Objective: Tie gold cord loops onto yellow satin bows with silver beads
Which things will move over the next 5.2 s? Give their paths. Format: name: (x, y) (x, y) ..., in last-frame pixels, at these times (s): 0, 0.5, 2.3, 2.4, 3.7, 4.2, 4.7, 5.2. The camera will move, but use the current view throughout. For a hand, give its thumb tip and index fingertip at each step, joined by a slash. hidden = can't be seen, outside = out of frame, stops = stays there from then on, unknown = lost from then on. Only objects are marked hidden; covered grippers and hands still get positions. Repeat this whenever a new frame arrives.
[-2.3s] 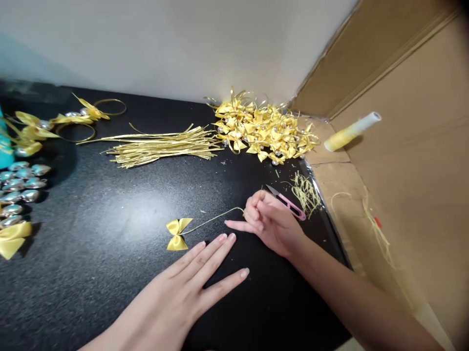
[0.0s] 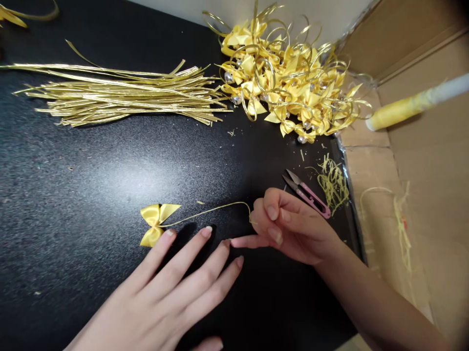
needle with yellow thread: (221, 207) (221, 206) (221, 212) (222, 213) (220, 241) hidden hidden hidden
left hand: (229, 338)/(243, 265) (219, 339)/(236, 272) (199, 304)/(206, 301) (198, 299)/(205, 293) (210, 319)/(217, 314) outside unknown
right hand: (279, 213)/(277, 221) (280, 212)/(278, 221) (281, 213)/(279, 220) (281, 214)/(278, 221) (238, 287)/(240, 278) unknown

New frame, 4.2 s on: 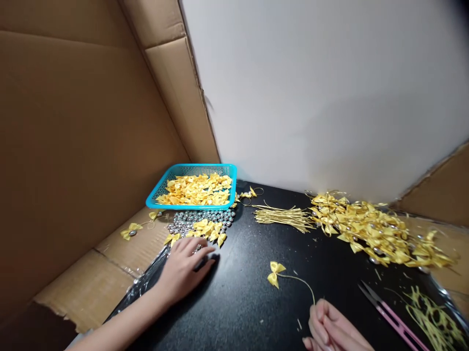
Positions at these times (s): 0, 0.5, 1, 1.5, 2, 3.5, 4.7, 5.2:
yellow satin bow: (276, 274) (276, 274) (289, 239) (287, 257) (300, 232) (319, 249) (347, 281) (349, 283)
silver bead: hidden (220, 243) (306, 172) (302, 176) (319, 186) (325, 226) hidden (366, 283)
needle with yellow thread: (309, 268) (308, 244) (306, 211) (305, 225) (326, 203) (369, 195) (423, 205) (423, 209)
left hand: (214, 258)/(219, 255) (223, 240)/(226, 244) (304, 158)/(297, 178) (303, 168)/(293, 181) (319, 183)/(319, 187) (327, 218)/(328, 223) (373, 274)/(374, 282) (375, 270)/(369, 280)

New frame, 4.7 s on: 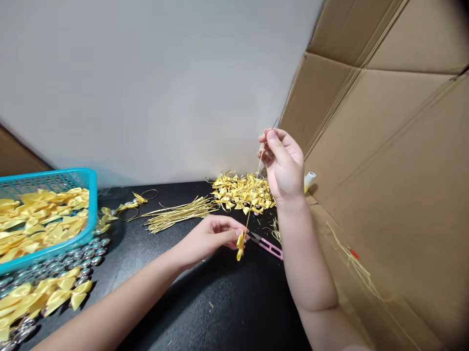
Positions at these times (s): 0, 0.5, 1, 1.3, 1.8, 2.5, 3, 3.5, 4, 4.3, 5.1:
yellow satin bow: (241, 245) (246, 244) (235, 222) (205, 200) (188, 180) (196, 188) (195, 184) stops
silver bead: hidden (242, 243) (229, 226) (200, 206) (183, 209) (206, 232) (207, 230) (207, 233) (208, 234) (208, 231) (211, 229)
needle with yellow thread: (259, 172) (263, 174) (270, 175) (259, 170) (206, 185) (204, 213) (205, 211) (204, 212) (203, 212) (202, 210) (204, 207)
left hand: (246, 232)/(250, 237) (245, 229)/(244, 239) (230, 212)/(220, 221) (210, 194)/(201, 195) (188, 182)/(196, 187) (190, 188)/(185, 178) (194, 193)/(188, 190) (197, 193)/(185, 194) (196, 196)/(183, 197) (190, 199)/(184, 195) (185, 199)/(188, 198)
right hand: (267, 132)/(261, 133) (276, 132)/(272, 134) (293, 136)/(292, 138) (293, 125)/(289, 136) (216, 178)/(211, 190) (208, 190)/(209, 201) (210, 192)/(214, 206) (211, 192)/(216, 207) stops

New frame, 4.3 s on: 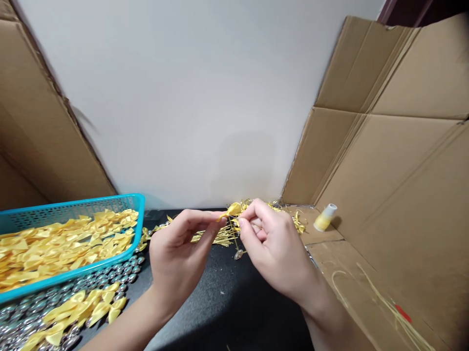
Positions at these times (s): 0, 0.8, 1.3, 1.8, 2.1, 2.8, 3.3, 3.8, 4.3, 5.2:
yellow satin bow: (229, 213) (229, 211) (225, 214) (234, 279) (272, 284) (240, 238) (241, 233) (229, 217) (233, 225) (230, 237)
silver bead: (238, 254) (240, 253) (236, 257) (236, 285) (272, 289) (237, 242) (239, 242) (238, 243) (229, 248) (228, 252)
needle with yellow thread: (234, 235) (235, 232) (233, 229) (233, 220) (241, 206) (289, 220) (304, 224) (289, 230) (256, 246) (257, 242)
left hand: (224, 224)/(222, 221) (219, 224)/(223, 223) (218, 231)/(229, 232) (221, 220)/(218, 206) (228, 233)/(229, 223) (250, 249)/(250, 232) (242, 233)/(246, 240) (236, 218)/(238, 225) (236, 231)/(233, 230) (237, 238)/(233, 235)
right hand: (242, 221)/(246, 233) (243, 223)/(244, 234) (239, 224)/(238, 235) (236, 217)/(236, 226) (240, 204)/(242, 213) (313, 174)/(312, 182) (366, 177)/(364, 185) (319, 182)/(316, 188) (268, 203)/(268, 214) (272, 201)/(270, 210)

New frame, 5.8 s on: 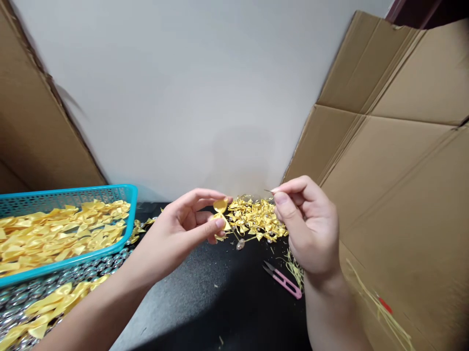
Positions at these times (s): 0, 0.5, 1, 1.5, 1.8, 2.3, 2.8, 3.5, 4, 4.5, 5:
yellow satin bow: (221, 214) (228, 224) (220, 221) (231, 223) (232, 225) (228, 226) (223, 231) stops
silver bead: (240, 245) (248, 248) (227, 247) (232, 246) (233, 244) (239, 251) (238, 254) (235, 263) (238, 262) stops
needle with yellow thread: (267, 191) (278, 187) (263, 194) (245, 243) (244, 243) (234, 239) (232, 243) stops
left hand: (229, 218)/(228, 203) (234, 236)/(238, 218) (224, 211)/(227, 204) (232, 230)/(235, 214) (234, 235)/(238, 212) (234, 234)/(238, 220) (230, 239)/(240, 222) (227, 243)/(241, 226) stops
right hand: (276, 193)/(275, 203) (285, 189)/(283, 198) (272, 195)/(270, 205) (246, 222)/(249, 232) (245, 224)/(246, 236) (245, 227)/(246, 240) (241, 231)/(243, 242) stops

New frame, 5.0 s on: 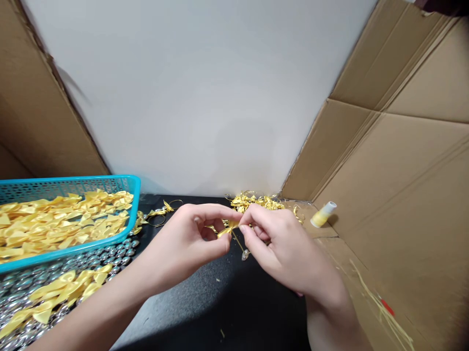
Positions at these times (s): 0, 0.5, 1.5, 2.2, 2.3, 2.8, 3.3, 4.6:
yellow satin bow: (229, 227) (227, 228) (217, 219) (219, 216) (217, 217) (218, 221) (216, 225) (228, 233)
silver bead: (245, 255) (244, 255) (228, 246) (219, 245) (218, 249) hidden hidden hidden
needle with yellow thread: (238, 242) (238, 242) (228, 232) (223, 236) (233, 238) hidden hidden hidden
left hand: (236, 240)/(249, 223) (229, 239)/(247, 224) (225, 225)/(239, 210) (222, 223)/(242, 206) (222, 221)/(240, 204) (228, 222)/(247, 207) (226, 226)/(252, 215) (218, 229)/(251, 230)
right hand: (247, 227)/(251, 241) (244, 230)/(243, 241) (234, 225)/(224, 222) (230, 223)/(226, 212) (239, 217)/(239, 206) (228, 234)/(242, 206) (225, 231)/(230, 217) (212, 213)/(219, 218)

